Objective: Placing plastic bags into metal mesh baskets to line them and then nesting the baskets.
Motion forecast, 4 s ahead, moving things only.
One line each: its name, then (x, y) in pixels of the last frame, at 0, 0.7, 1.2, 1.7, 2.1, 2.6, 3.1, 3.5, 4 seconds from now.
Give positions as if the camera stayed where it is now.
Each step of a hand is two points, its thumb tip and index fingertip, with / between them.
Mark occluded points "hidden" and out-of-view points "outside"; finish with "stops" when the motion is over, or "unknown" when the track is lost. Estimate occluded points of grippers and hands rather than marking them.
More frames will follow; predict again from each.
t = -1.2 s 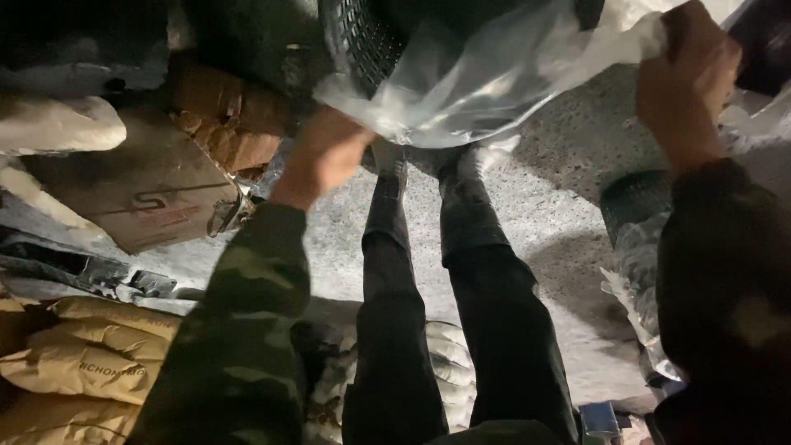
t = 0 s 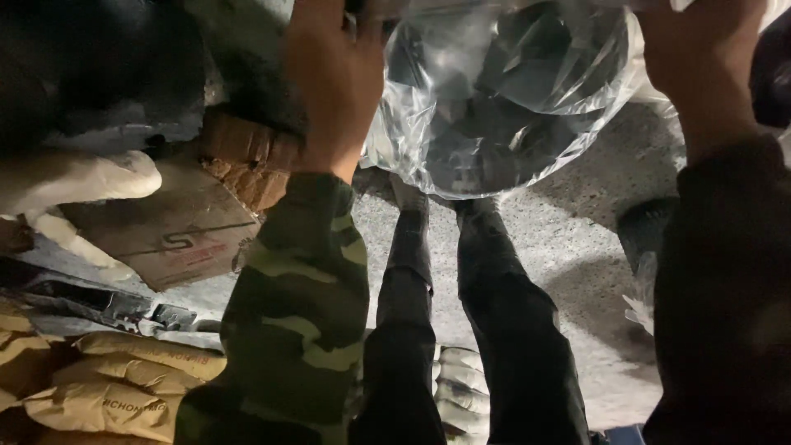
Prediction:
clear plastic bag: (494, 87) (512, 102) (495, 84) (508, 96) (548, 65) (502, 61) (572, 93) (583, 117) (564, 126)
left hand: outside outside (382, 127)/(364, 114) (404, 166)/(407, 148) (576, 59)/(520, 20) (532, 45)/(509, 34) (473, 120)/(439, 99) (458, 84)/(457, 99) (436, 113)/(441, 106)
right hand: outside outside/(655, 25) (634, 89)/(634, 77) (665, 91)/(662, 82) (686, 88)/(682, 68) (700, 60)/(725, 23) (654, 133)/(672, 120) (656, 159)/(694, 157) (669, 159)/(688, 169)

